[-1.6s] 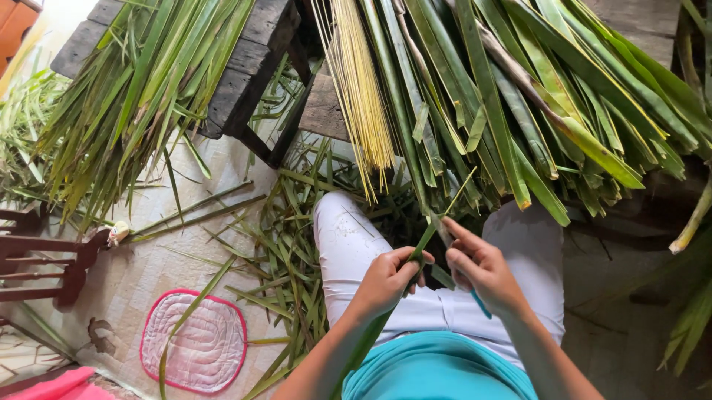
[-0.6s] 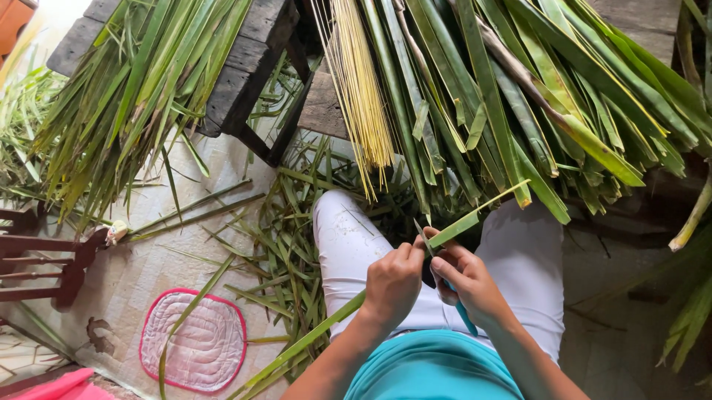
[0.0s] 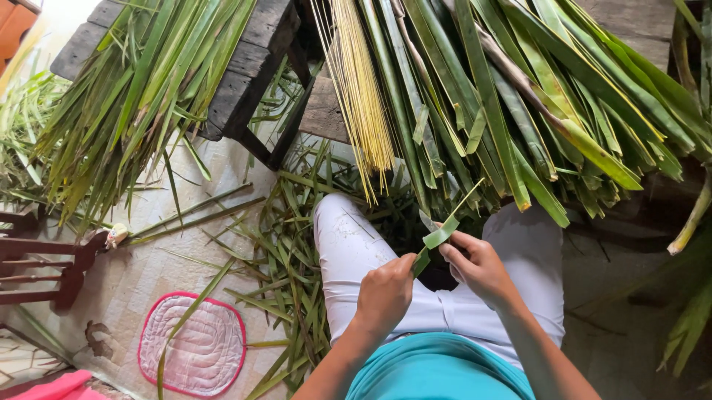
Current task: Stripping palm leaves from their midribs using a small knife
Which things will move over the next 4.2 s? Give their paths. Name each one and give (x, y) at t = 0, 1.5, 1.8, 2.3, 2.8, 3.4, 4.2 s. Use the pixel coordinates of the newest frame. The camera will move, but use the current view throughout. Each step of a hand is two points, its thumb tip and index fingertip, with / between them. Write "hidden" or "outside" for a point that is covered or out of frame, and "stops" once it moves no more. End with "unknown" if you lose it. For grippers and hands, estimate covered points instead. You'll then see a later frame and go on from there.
small knife with teal handle: (447, 251) (465, 264) (449, 280) (464, 278) (461, 279) (454, 275) (446, 282)
left hand: (408, 268)/(416, 258) (415, 265)/(421, 280) (411, 262)/(418, 279) (409, 269)/(418, 265) (409, 269)/(414, 280) (400, 268)/(405, 258) (413, 264)/(421, 262)
right hand: (441, 246)/(442, 262) (454, 243)/(446, 218) (438, 266)/(428, 240) (448, 257)/(428, 230) (445, 259)/(426, 233) (441, 259)/(423, 236) (434, 267)/(416, 246)

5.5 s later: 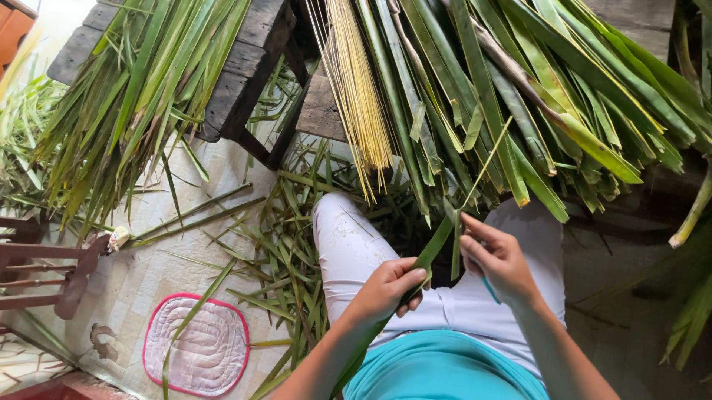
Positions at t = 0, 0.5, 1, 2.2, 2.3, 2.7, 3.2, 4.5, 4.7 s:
small knife with teal handle: (472, 252) (453, 271) (439, 278) (442, 273) (443, 273) (469, 270) (450, 279) (462, 287) (486, 260)
green palm leaflet with midrib: (424, 260) (417, 250) (420, 248) (418, 245) (418, 247) (415, 259) (419, 259) (420, 265) (417, 276)
left hand: (423, 271)/(425, 285) (416, 258)/(420, 273) (406, 257)/(413, 246) (411, 257)/(417, 248) (411, 257)/(419, 251) (410, 266)/(413, 274) (412, 259)/(417, 279) (413, 267)/(414, 280) (409, 275)/(410, 289)
right hand: (464, 238)/(458, 214) (439, 258)/(435, 222) (426, 261)/(417, 236) (427, 260)/(421, 233) (433, 257)/(425, 232) (454, 242)/(442, 220) (439, 264)/(427, 239) (451, 263)/(436, 242) (476, 233)/(461, 208)

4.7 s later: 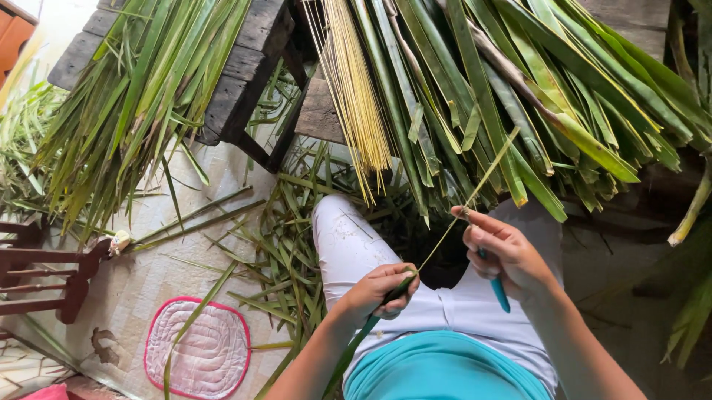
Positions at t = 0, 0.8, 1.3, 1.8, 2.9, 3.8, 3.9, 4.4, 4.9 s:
small knife with teal handle: (485, 258) (454, 281) (447, 280) (443, 273) (440, 258) (436, 277) (436, 271) (458, 251) (441, 264)
green palm leaflet with midrib: (416, 273) (410, 263) (416, 250) (415, 244) (419, 237) (419, 243) (423, 244) (413, 253) (415, 236)
left hand: (408, 273)/(409, 287) (404, 267)/(406, 284) (411, 255)/(418, 266) (407, 255)/(415, 258) (411, 257)/(417, 271) (404, 258)/(410, 246) (407, 258)/(410, 254) (405, 267)/(409, 267) (408, 251)/(414, 240)
right hand: (474, 230)/(460, 206) (443, 263)/(431, 238) (438, 262)/(427, 236) (434, 261)/(429, 231) (435, 252)/(429, 228) (424, 258)/(415, 234) (425, 254)/(415, 235) (446, 231)/(440, 211) (428, 251)/(423, 225)

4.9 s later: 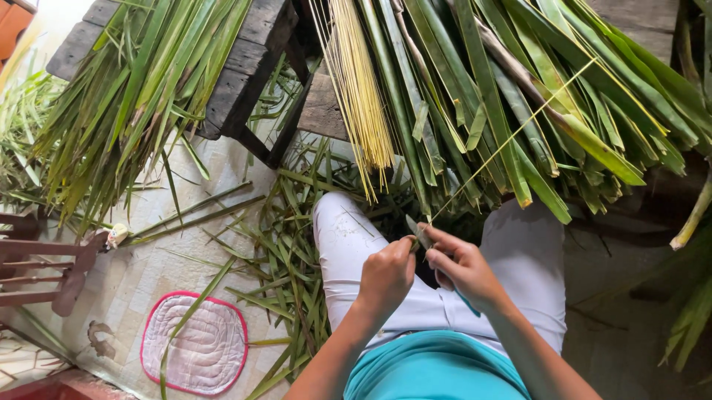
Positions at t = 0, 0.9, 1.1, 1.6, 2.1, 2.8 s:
small knife with teal handle: (443, 266) (472, 260) (487, 239) (451, 280) (455, 275) (448, 280)
green palm leaflet with midrib: (416, 238) (415, 253) stops
left hand: (410, 252)/(415, 241) (406, 266)/(415, 262) (403, 270)/(406, 273) (410, 251)/(411, 271) (410, 261)/(411, 281) (410, 266)/(413, 267)
right hand: (429, 252)/(424, 226) (460, 230)/(448, 207) (479, 214)/(466, 188) (441, 262)/(425, 240) (442, 257)/(432, 232) (436, 267)/(426, 243)

